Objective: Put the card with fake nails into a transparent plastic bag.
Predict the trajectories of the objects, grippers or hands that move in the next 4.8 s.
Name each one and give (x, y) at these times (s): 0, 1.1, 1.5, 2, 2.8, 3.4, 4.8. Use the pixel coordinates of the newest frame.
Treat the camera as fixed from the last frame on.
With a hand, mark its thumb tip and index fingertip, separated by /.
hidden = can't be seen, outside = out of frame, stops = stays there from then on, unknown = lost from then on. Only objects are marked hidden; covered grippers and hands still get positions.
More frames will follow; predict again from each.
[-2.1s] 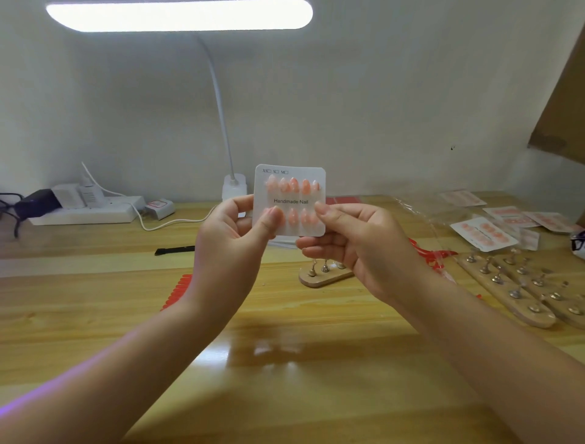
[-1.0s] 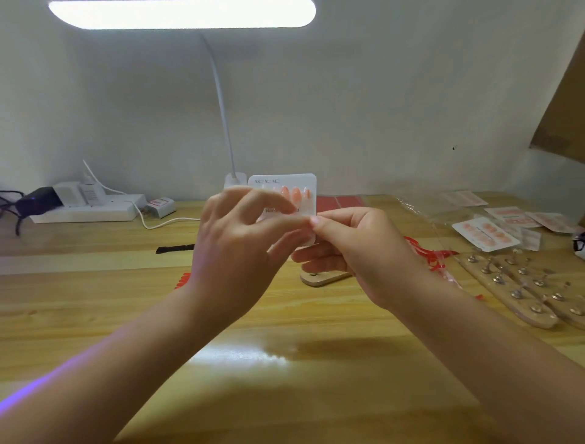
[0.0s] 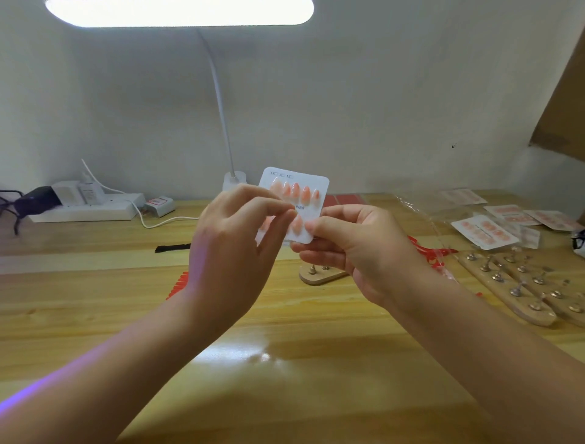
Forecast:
white card with pink fake nails: (292, 203) (288, 203) (295, 196) (296, 196) (294, 211) (297, 210) (259, 265)
left hand: (289, 208)/(284, 209) (296, 215)/(290, 221) (299, 226)/(311, 213) (263, 184)/(248, 160) (276, 206)/(284, 197) (280, 218)/(288, 208) (235, 254)/(234, 250)
right hand: (301, 225)/(303, 223) (302, 219)/(292, 222) (311, 210)/(306, 209) (315, 215)/(313, 212) (311, 229)/(313, 222) (321, 223)/(314, 223) (303, 249)/(319, 282)

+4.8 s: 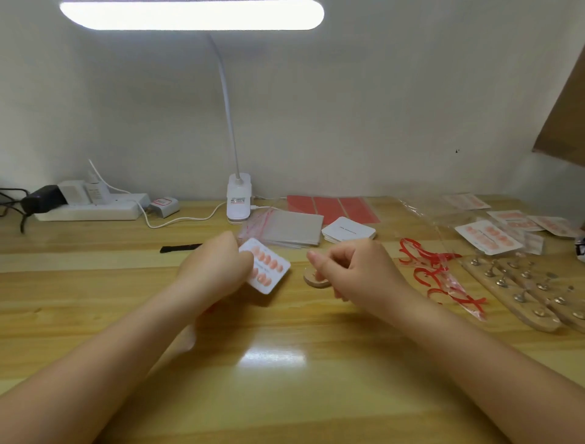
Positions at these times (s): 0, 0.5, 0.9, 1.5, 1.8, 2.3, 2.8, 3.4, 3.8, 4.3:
white card with pink fake nails: (264, 266) (278, 279) stops
transparent plastic bag: hidden hidden (268, 224) (270, 224) (272, 224) (303, 204) (315, 247) (322, 255) (320, 246) (321, 230)
left hand: (240, 256)/(239, 252) (265, 252)/(261, 245) (256, 246)/(259, 241) (257, 246)/(262, 242) (254, 246)/(259, 240) (280, 207)/(255, 187) (313, 254)/(304, 234) (308, 233)/(304, 231) (302, 239)/(295, 250) (294, 220)/(303, 237)
right hand: (309, 252)/(324, 284) (293, 248)/(301, 263) (281, 248)/(296, 240) (286, 237)/(297, 232) (288, 213)/(294, 218) (330, 216)/(327, 221) (318, 270)/(318, 251) (322, 269)/(329, 263) (321, 264)/(325, 245) (318, 288)/(334, 195)

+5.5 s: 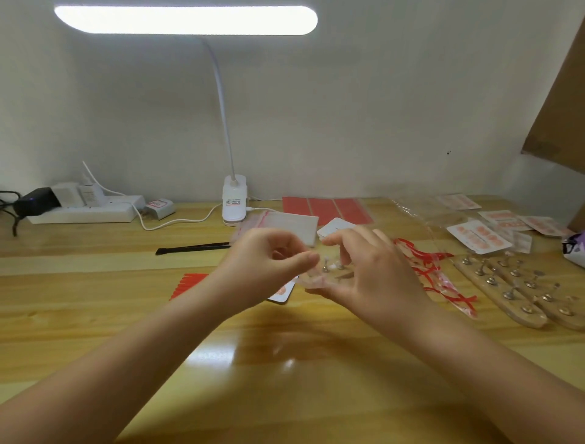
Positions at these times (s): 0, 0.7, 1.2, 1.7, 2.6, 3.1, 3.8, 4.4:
white card with pink fake nails: (283, 291) (283, 291) (273, 277) (269, 224) (277, 216) (313, 240) (294, 235) (288, 247)
transparent plastic bag: (322, 268) (330, 268) (330, 281) (334, 281) (350, 273) (346, 274) (336, 292) (335, 294)
left hand: (322, 254)/(313, 263) (306, 241)/(305, 250) (287, 291)/(248, 273) (273, 234)/(266, 221) (268, 225)/(270, 216) (307, 241)/(306, 233) (284, 235)/(291, 221) (282, 244)/(286, 216)
right hand: (303, 284)/(319, 246) (317, 273)/(315, 274) (320, 284)/(322, 268) (322, 269)/(324, 249) (349, 263)/(337, 249) (366, 250)/(320, 253) (340, 272)/(321, 260) (324, 269)/(323, 257)

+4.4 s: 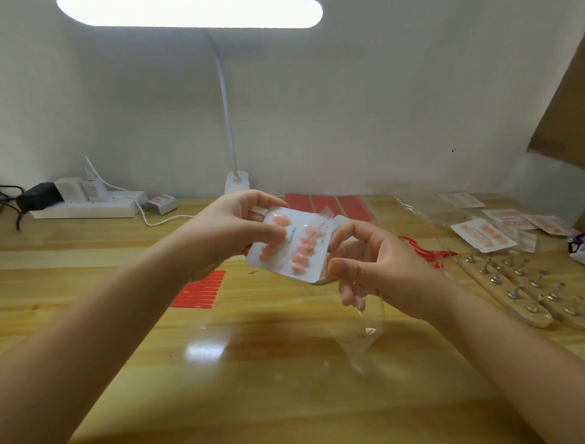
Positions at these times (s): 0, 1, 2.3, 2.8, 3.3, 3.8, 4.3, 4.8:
white card with pink fake nails: (291, 244) (317, 248) (339, 301) (344, 309) (355, 301) (348, 305) (339, 303) (348, 269)
transparent plastic bag: (338, 291) (332, 273) (336, 297) (339, 304) (349, 299) (345, 301) (337, 305) (351, 268)
left hand: (284, 240)/(289, 212) (316, 233)/(303, 214) (313, 247)/(314, 239) (315, 264)/(306, 245) (310, 230)/(323, 235) (328, 252)/(326, 250) (312, 232)/(312, 238) (231, 191)/(228, 194)
right hand: (327, 265)/(326, 254) (324, 251)/(318, 239) (317, 252)/(317, 262) (316, 259)/(307, 249) (325, 249)/(328, 251) (317, 251)/(324, 257) (319, 241)/(323, 247) (364, 212)/(362, 222)

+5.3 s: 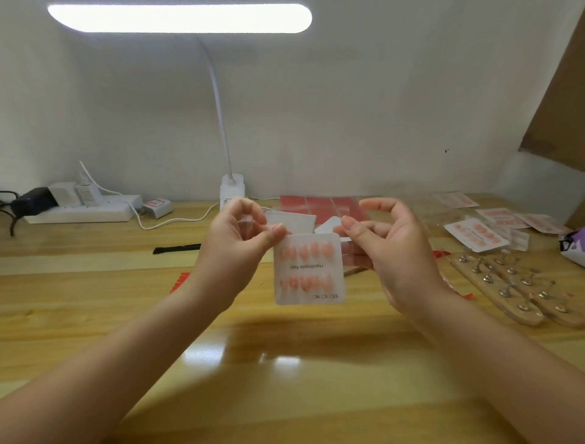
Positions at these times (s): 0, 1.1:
white card with pink fake nails: (309, 268) (303, 256)
transparent plastic bag: (313, 267) (307, 256)
left hand: (281, 226)/(267, 225) (281, 221)/(285, 223)
right hand: (344, 218)/(355, 207) (339, 227)/(336, 234)

